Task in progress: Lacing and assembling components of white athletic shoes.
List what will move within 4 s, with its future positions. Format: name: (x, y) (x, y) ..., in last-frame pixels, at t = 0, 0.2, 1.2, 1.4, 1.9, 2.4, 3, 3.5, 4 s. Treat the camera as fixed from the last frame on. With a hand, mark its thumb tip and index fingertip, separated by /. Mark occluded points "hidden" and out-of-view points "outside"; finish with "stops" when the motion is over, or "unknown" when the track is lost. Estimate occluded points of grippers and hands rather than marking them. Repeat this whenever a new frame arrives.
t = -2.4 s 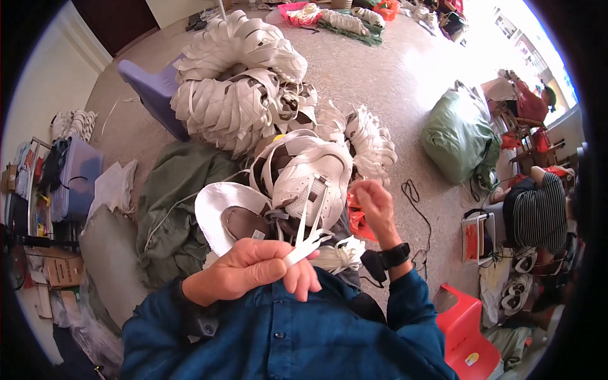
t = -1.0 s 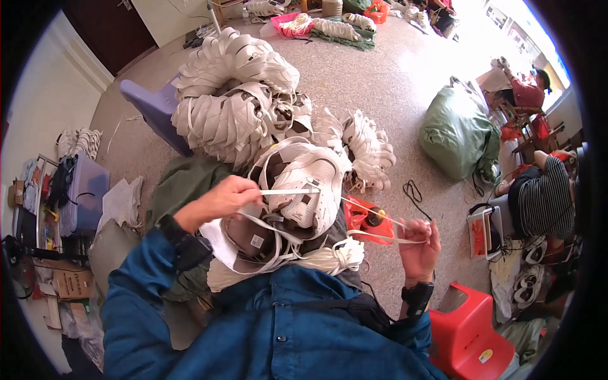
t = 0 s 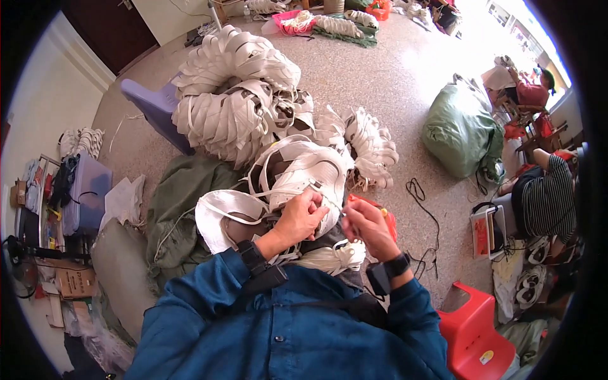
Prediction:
flat white shoelace: (331, 204) (324, 201) (322, 194) (321, 195) (317, 192) (316, 193) (260, 187) (315, 190) (319, 197)
left hand: (328, 209)/(321, 200) (325, 210)/(321, 197) (329, 213)/(326, 198) (329, 213)/(326, 198) (329, 212)/(326, 195) (319, 209)/(329, 200) (169, 165)/(185, 176) (311, 209)/(308, 197) (311, 195)/(311, 192)
right hand: (348, 208)/(342, 210) (333, 204)/(333, 211) (339, 203)/(344, 204) (338, 205)/(343, 206) (332, 203)/(336, 201) (330, 203)/(336, 208) (329, 202)/(334, 189) (324, 194)/(329, 192) (319, 208)/(332, 206)

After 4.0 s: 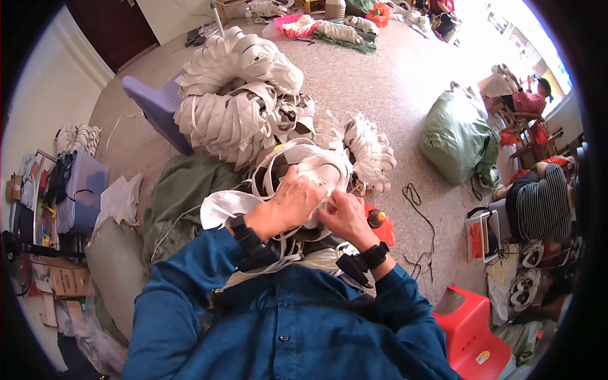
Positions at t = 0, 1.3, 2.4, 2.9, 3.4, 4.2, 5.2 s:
white athletic shoe upper with brown lining: (313, 188) (312, 192) (310, 190) (309, 192) (313, 190) (301, 194) (313, 192)
flat white shoelace: (323, 199) (307, 196) (307, 192) (305, 208) (312, 212) (268, 219) (341, 193)
left hand: (316, 197)/(316, 195) (307, 235)/(303, 224) (306, 232)/(300, 230) (285, 242)/(280, 241) (310, 194)/(315, 185) (254, 223)/(257, 212) (287, 183)/(284, 178)
right hand: (322, 210)/(335, 209) (326, 194)/(330, 192) (329, 194)/(329, 193) (325, 206)/(330, 195) (323, 208)/(332, 194) (289, 220)/(284, 211) (419, 197)/(414, 191)

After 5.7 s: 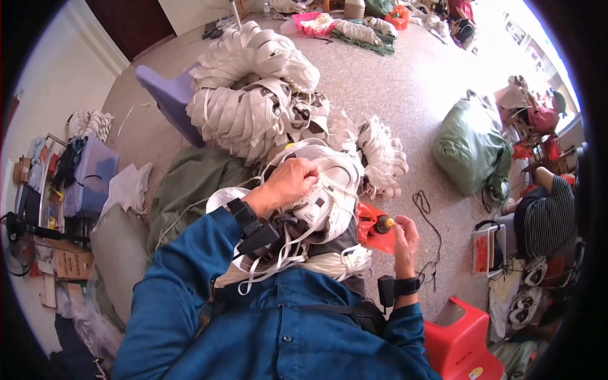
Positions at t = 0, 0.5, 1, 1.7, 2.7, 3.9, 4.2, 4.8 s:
flat white shoelace: (337, 197) (323, 200) (318, 196) (332, 201) (328, 198) (351, 192) (342, 199) (352, 210)
left hand: (317, 180)/(314, 178) (313, 191)/(313, 186) (311, 192)/(314, 185) (305, 184)/(308, 175) (315, 193)/(312, 184) (327, 198)/(330, 192) (263, 166)/(276, 160) (304, 209)/(303, 199)
right hand: (396, 225)/(397, 218) (340, 211)/(338, 198) (319, 203)/(325, 197) (371, 240)/(375, 247) (339, 211)/(343, 212) (379, 200)/(368, 208) (423, 223)/(418, 240) (467, 273)/(462, 276)

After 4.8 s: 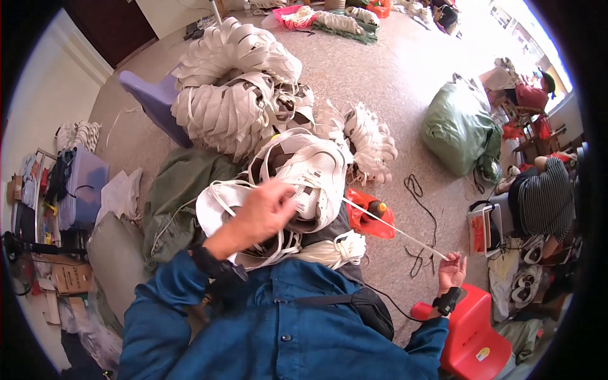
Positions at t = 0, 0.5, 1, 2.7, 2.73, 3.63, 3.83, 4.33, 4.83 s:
flat white shoelace: (342, 199) (319, 193) (321, 183) (317, 184) (318, 184) (325, 187) (324, 187) (310, 186) (299, 195)
left hand: (292, 198)/(290, 189) (325, 209)/(318, 200) (328, 207)/(323, 194) (306, 201)/(306, 189) (311, 200)/(311, 189) (315, 187)/(316, 183) (314, 187)/(313, 185) (288, 194)/(287, 191) (270, 211)/(269, 196)
right hand: (465, 253)/(460, 256) (346, 204)/(341, 201) (339, 196)/(341, 193) (329, 189)/(331, 188) (329, 187)/(331, 188) (333, 190)/(336, 188) (333, 185)/(336, 186) (325, 198)/(333, 197) (321, 202)/(331, 185)

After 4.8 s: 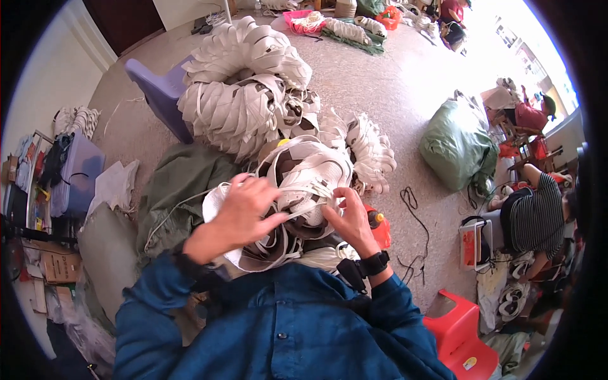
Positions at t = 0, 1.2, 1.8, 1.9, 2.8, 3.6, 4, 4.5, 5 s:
flat white shoelace: (306, 201) (339, 194) (337, 196) (337, 195) (303, 184) (332, 201) (319, 195) stops
left hand: (278, 215)/(278, 201) (301, 182)/(301, 179) (304, 176)/(303, 175) (305, 179)/(304, 178) (296, 188)/(297, 184) (307, 187)/(303, 178) (309, 195)/(307, 189) (310, 182)/(309, 176) (305, 186)/(307, 183)
right hand: (326, 209)/(336, 193) (409, 206)/(402, 205) (400, 208)/(393, 208) (403, 207)/(396, 208) (309, 194)/(314, 194) (396, 253)/(398, 254) (332, 205)/(336, 198) (331, 207)/(336, 210) (329, 208)/(336, 212)

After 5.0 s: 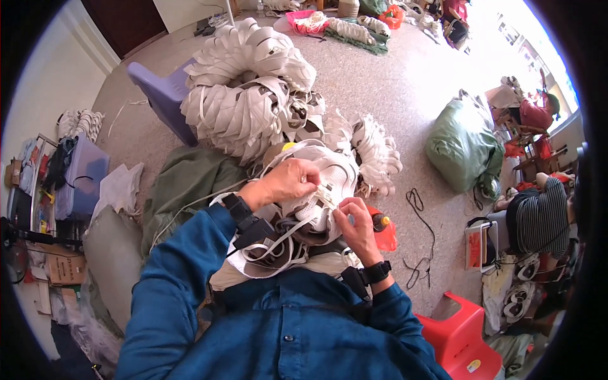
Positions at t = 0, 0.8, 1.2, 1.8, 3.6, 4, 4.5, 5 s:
flat white shoelace: (323, 198) (333, 202) (350, 196) (331, 203) (330, 199) (332, 202) (335, 203) (328, 198)
left hand: (312, 191)/(314, 187) (315, 199)/(313, 187) (329, 204)/(328, 198) (321, 208)/(326, 199) (322, 209)/(330, 205) (321, 211)/(330, 207) (325, 213)/(331, 208) (328, 218)/(332, 209)
right hand: (336, 213)/(343, 217) (361, 214)/(360, 225) (389, 193)/(381, 199) (354, 207)/(350, 198) (341, 217)/(340, 221) (339, 219)/(339, 224) (342, 218)/(342, 218) (331, 206)/(335, 205)

